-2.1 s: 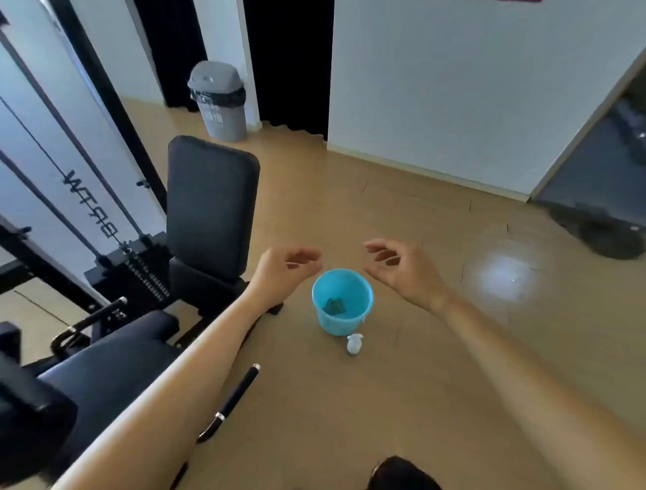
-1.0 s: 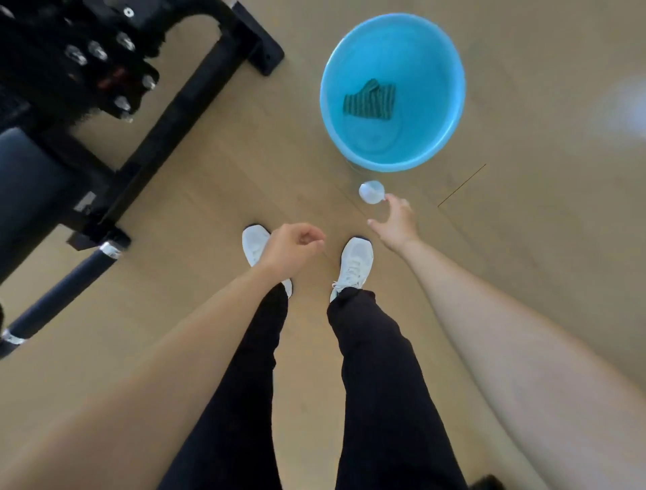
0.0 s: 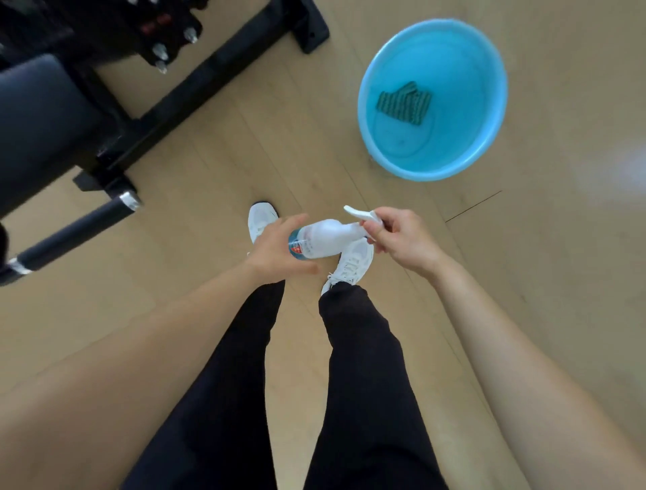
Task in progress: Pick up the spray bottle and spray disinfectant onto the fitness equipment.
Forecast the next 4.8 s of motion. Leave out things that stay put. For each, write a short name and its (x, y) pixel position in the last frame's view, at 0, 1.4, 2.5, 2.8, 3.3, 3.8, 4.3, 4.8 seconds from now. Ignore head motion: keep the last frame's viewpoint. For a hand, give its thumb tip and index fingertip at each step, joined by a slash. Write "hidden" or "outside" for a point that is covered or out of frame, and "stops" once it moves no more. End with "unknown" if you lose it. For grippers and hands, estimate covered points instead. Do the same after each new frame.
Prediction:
white spray bottle with teal label: (325, 238) hidden hidden outside outside outside outside outside

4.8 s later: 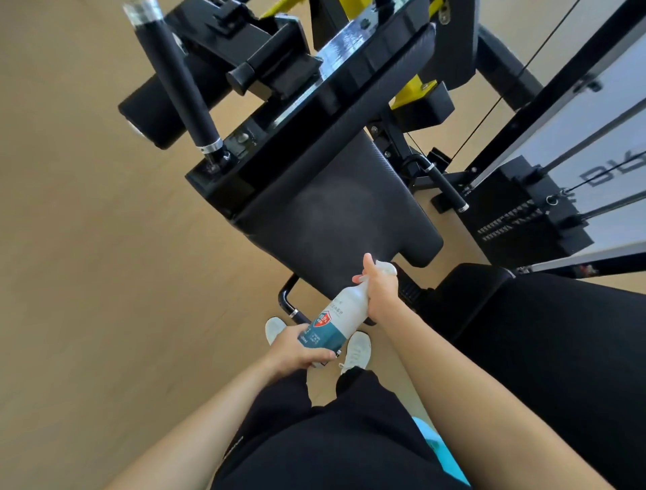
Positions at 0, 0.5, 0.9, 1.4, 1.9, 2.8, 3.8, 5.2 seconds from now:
white spray bottle with teal label: (341, 313) (334, 302) (353, 295) (398, 265) (414, 265) (430, 229) (400, 268) (270, 380)
left hand: (336, 354)/(328, 337) (333, 330)/(320, 322) (354, 319)/(341, 317) (397, 285)/(383, 279) (411, 286)/(399, 275) (426, 247)/(416, 240) (399, 290)/(384, 285) (273, 326)/(272, 344)
right hand: (366, 257)/(371, 265) (356, 258)/(354, 261) (380, 242)/(368, 256) (431, 223)/(419, 230) (432, 223)/(442, 229) (447, 194)/(455, 203) (413, 226)/(422, 232) (255, 406)/(280, 367)

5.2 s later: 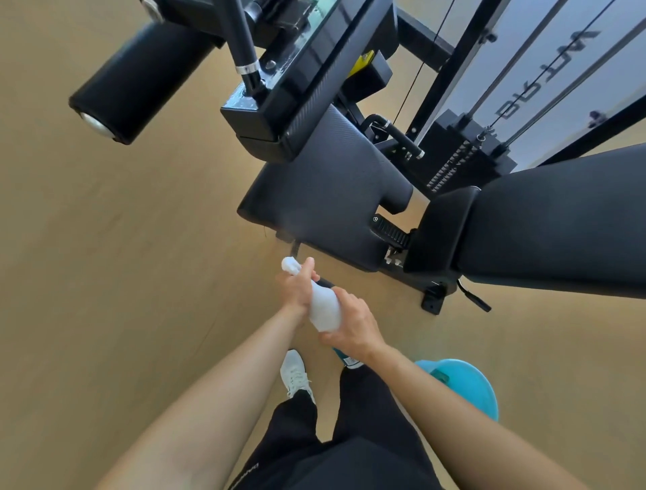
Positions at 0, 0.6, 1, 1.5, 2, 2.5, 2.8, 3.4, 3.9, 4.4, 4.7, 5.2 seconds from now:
white spray bottle with teal label: (325, 310) (327, 295) (332, 293) (339, 336) (345, 354) (347, 355) (341, 344) (338, 266) (379, 200) (407, 141) (419, 118) (436, 86)
left hand: (312, 262)/(316, 280) (310, 248)/(314, 261) (319, 245)/(319, 258) (331, 297)/(328, 303) (339, 318)/(336, 318) (342, 317)/(337, 319) (341, 297)/(331, 302) (341, 189)/(331, 206) (380, 143)/(374, 155) (409, 87)/(399, 95) (431, 67)/(412, 64) (455, 28)/(432, 21)
right hand: (320, 335)/(329, 298) (321, 318)/(333, 291) (327, 316)/(339, 288) (337, 362)/(346, 331) (340, 380)/(353, 353) (341, 383)/(352, 354) (333, 372)/(344, 340) (325, 296)/(320, 252) (374, 231)/(363, 196) (402, 160)/(384, 138) (417, 128)/(399, 118) (433, 99)/(416, 86)

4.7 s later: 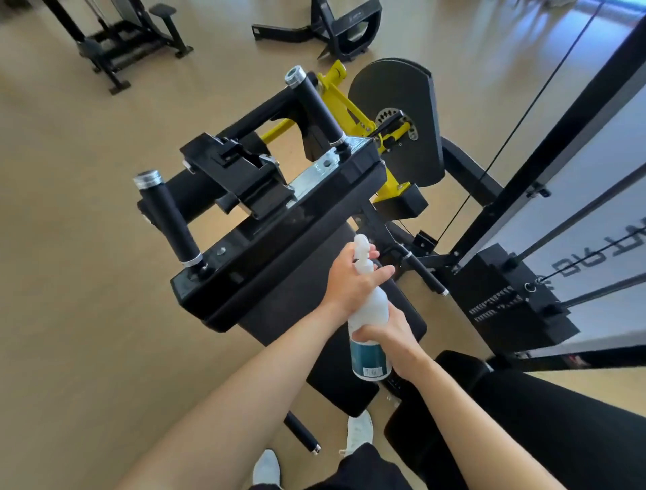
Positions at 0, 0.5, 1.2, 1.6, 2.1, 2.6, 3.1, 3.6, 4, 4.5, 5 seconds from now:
white spray bottle with teal label: (368, 316) (390, 290) (347, 240) (305, 284) (187, 351) (169, 364) (112, 375) (91, 323) (100, 256) (139, 231) (118, 210)
left hand: (391, 267)/(377, 256) (419, 240)/(401, 223) (355, 183)/(344, 181) (312, 226)/(296, 215) (170, 281)/(161, 294) (176, 295)/(160, 309) (134, 317)/(126, 322) (64, 338)/(97, 318) (89, 287)/(101, 259) (124, 202)/(132, 195) (152, 196)/(169, 185)
right hand: (353, 334)/(356, 303) (374, 310)/(377, 279) (331, 271)/(341, 226) (289, 319)/(298, 268) (191, 390)/(199, 340) (154, 400)/(179, 356) (98, 398)/(124, 363) (60, 331)/(85, 322) (98, 223)/(126, 222) (138, 208)/(143, 198) (141, 187)/(145, 187)

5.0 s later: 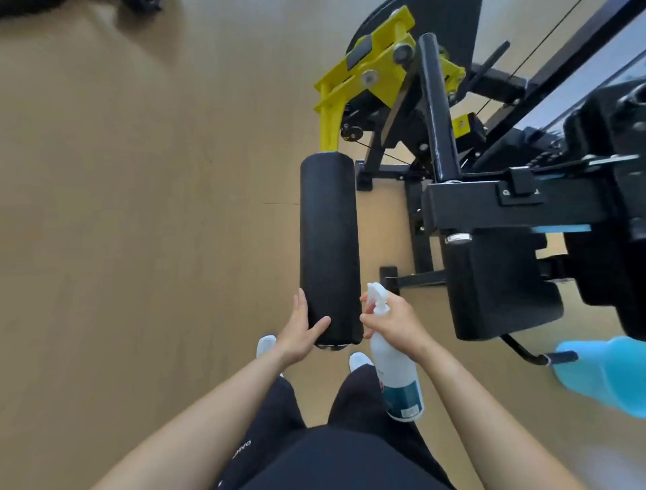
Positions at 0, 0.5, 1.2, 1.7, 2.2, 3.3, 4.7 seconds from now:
white spray bottle with teal label: (394, 364) (360, 358) (296, 274) (260, 302) (230, 317) (226, 242) (208, 305)
left hand: (327, 317)/(304, 290) (294, 295)/(295, 286) (282, 174)/(294, 169) (250, 223)/(273, 213) (254, 206)/(271, 201) (300, 185)/(336, 167) (300, 180)/(331, 166)
right hand: (363, 315)/(363, 311) (336, 297)/(344, 300) (311, 222)/(311, 227) (291, 250)/(291, 254) (273, 266)/(270, 277) (271, 216)/(264, 229) (263, 301)/(269, 324)

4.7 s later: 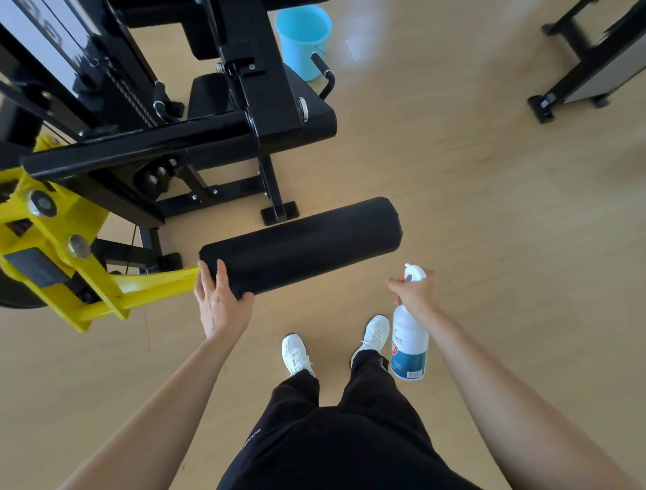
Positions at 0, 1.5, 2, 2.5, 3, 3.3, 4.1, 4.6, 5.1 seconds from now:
white spray bottle with teal label: (410, 331) (381, 334) (380, 340) (338, 349) (383, 335) (372, 340) (420, 335) (501, 285) (572, 182)
left hand: (245, 295)/(219, 264) (235, 318)/(216, 294) (223, 298)/(197, 284) (227, 297)/(203, 266) (223, 309)/(203, 290) (233, 284)/(205, 256) (244, 308)/(233, 296) (438, 257)/(437, 248) (553, 202)/(531, 204)
right hand: (388, 282)/(404, 271) (349, 277)/(367, 275) (342, 288)/(351, 285) (300, 302)/(313, 310) (379, 275)/(389, 273) (336, 289)/(351, 300) (390, 271)/(401, 275) (488, 221)/(480, 242) (632, 111)/(603, 132)

